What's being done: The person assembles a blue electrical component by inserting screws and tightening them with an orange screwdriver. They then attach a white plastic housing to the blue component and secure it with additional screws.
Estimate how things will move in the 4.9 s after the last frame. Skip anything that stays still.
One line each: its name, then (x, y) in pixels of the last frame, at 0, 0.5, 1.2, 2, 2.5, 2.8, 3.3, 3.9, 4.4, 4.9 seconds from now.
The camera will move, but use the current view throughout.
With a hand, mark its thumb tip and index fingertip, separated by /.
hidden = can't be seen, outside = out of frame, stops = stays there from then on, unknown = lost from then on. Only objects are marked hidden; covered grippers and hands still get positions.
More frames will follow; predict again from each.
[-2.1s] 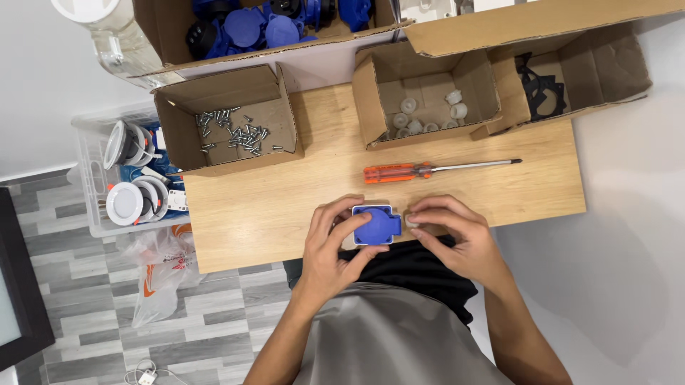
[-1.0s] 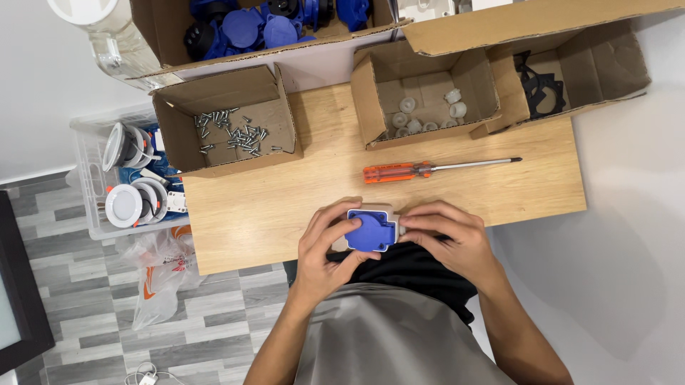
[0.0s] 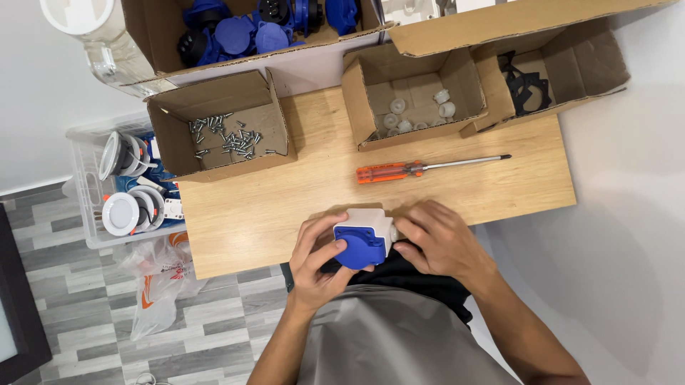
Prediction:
blue socket with white housing: (363, 237) (368, 243) (371, 246) (366, 240) (365, 236) (356, 227) (360, 226) stops
orange-handled screwdriver: (420, 169) (420, 169) (420, 169) (420, 169) (420, 169) (422, 170) (460, 186) (296, 129) (316, 133) (458, 225)
small silver screw: hidden hidden hidden hidden hidden hidden hidden hidden (217, 131) (308, 217)
left hand: (367, 256)/(348, 239) (364, 258)/(357, 255) (356, 267)/(369, 273) (362, 260)/(363, 260) (360, 253)/(363, 260) (363, 247)/(344, 223) (364, 247)/(341, 221) (357, 239)/(339, 212) (365, 243)/(346, 217) (326, 260)/(304, 234)
right hand: (394, 242)/(393, 221) (394, 247)/(393, 231) (395, 216)/(407, 246) (394, 211)/(393, 223) (397, 207)/(400, 231) (393, 186)/(387, 168) (477, 207)/(489, 168) (316, 144)/(322, 138) (344, 154)/(354, 141) (504, 256)/(556, 238)

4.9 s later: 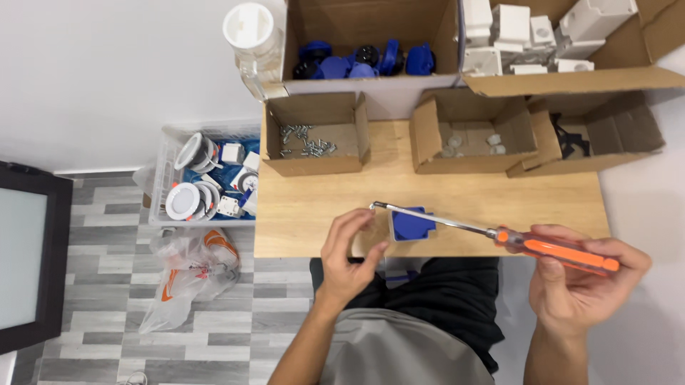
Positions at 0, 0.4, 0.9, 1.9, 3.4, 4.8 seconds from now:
orange-handled screwdriver: (501, 236) (485, 264) (483, 283) (497, 302) (460, 190) (463, 186)
small silver screw: (371, 205) (368, 243) (368, 258) (393, 292) (427, 254) (439, 242)
left hand: (384, 240)/(371, 214) (375, 245)/(372, 230) (366, 256)/(370, 249) (381, 273)/(395, 270) (431, 248)/(421, 204) (432, 249)/(421, 205)
right hand: (546, 257)/(595, 248) (529, 286)/(568, 276) (525, 312)/(569, 307) (547, 334)/(593, 310) (478, 186)/(467, 116) (471, 187)/(463, 131)

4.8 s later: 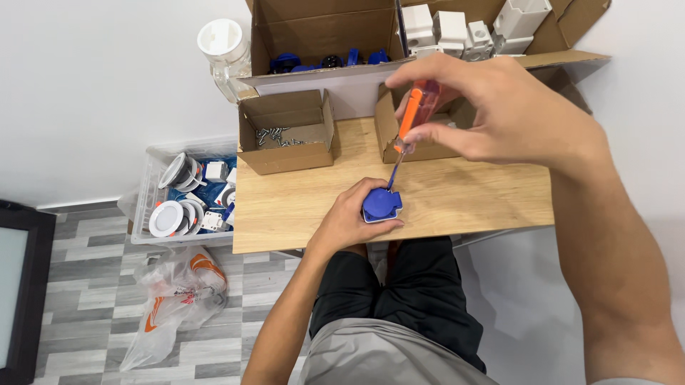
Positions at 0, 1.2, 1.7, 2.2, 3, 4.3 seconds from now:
right hand: (407, 137)/(392, 87) (401, 152)/(382, 105) (372, 126)/(385, 88) (403, 146)/(381, 91) (372, 132)/(392, 93) (408, 142)/(376, 88)

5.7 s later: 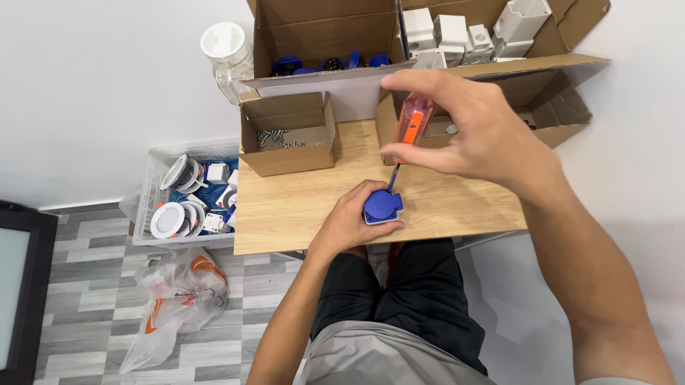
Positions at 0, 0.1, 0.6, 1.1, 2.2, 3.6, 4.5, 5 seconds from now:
orange-handled screwdriver: (404, 148) (407, 148) (400, 147) (400, 150) (392, 107) (368, 117) (469, 224) (463, 231)
small silver screw: hidden hidden hidden hidden hidden (287, 115) (362, 200) (358, 211)
left hand: (402, 228)/(389, 189) (402, 229)/(389, 189) (402, 228)/(389, 190) (402, 229)/(389, 189) (401, 221)/(389, 189) (400, 225)/(381, 183) (365, 204)/(363, 192) (364, 215)/(360, 204)
right hand: (386, 152)/(387, 89) (388, 144)/(390, 92) (380, 136)/(382, 99) (403, 158)/(387, 98) (417, 111)/(435, 84) (389, 133)/(420, 114) (495, 238)/(545, 234) (490, 245)/(539, 239)

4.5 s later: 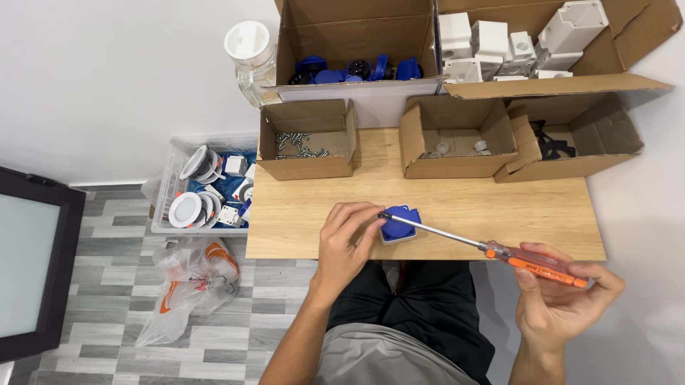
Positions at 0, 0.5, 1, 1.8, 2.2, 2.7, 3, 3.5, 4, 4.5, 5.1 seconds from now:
orange-handled screwdriver: (492, 249) (485, 255) (484, 256) (462, 258) (422, 285) (361, 278) (315, 250) (355, 197) (384, 201) (386, 185) (391, 180)
small silver screw: (380, 215) (375, 225) (376, 228) (364, 246) (374, 295) (374, 279) (374, 267) (402, 229) stops
left hand: (384, 220)/(382, 207) (381, 231)/(378, 220) (377, 232)/(377, 225) (360, 246)/(362, 246) (393, 311)/(389, 265) (374, 295)/(368, 258) (318, 259)/(250, 210) (358, 198)/(319, 149) (401, 222)/(394, 147) (396, 173)/(374, 157) (404, 180)/(412, 149)
right hand: (519, 268)/(577, 270) (514, 274)/(569, 274) (513, 273)/(568, 273) (488, 277)/(520, 258) (436, 304)/(451, 255) (388, 274)/(406, 225) (391, 244)/(402, 198) (411, 245)/(399, 202) stops

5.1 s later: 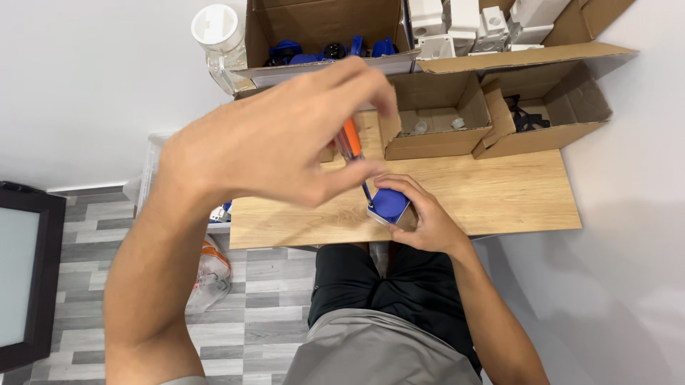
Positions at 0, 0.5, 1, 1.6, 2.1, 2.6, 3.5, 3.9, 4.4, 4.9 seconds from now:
orange-handled screwdriver: (355, 157) (366, 164) (352, 150) (364, 177) (357, 159) (369, 176) (366, 175) (363, 167) (367, 184) (364, 172)
left hand: (368, 156)/(375, 126) (371, 145)/(363, 151) (399, 135)/(355, 95) (327, 167)/(365, 183) (384, 109)/(337, 106) (322, 170)/(370, 188) (316, 167)/(356, 189) (393, 115)/(350, 130) (324, 167)/(361, 185) (406, 142)/(361, 119)

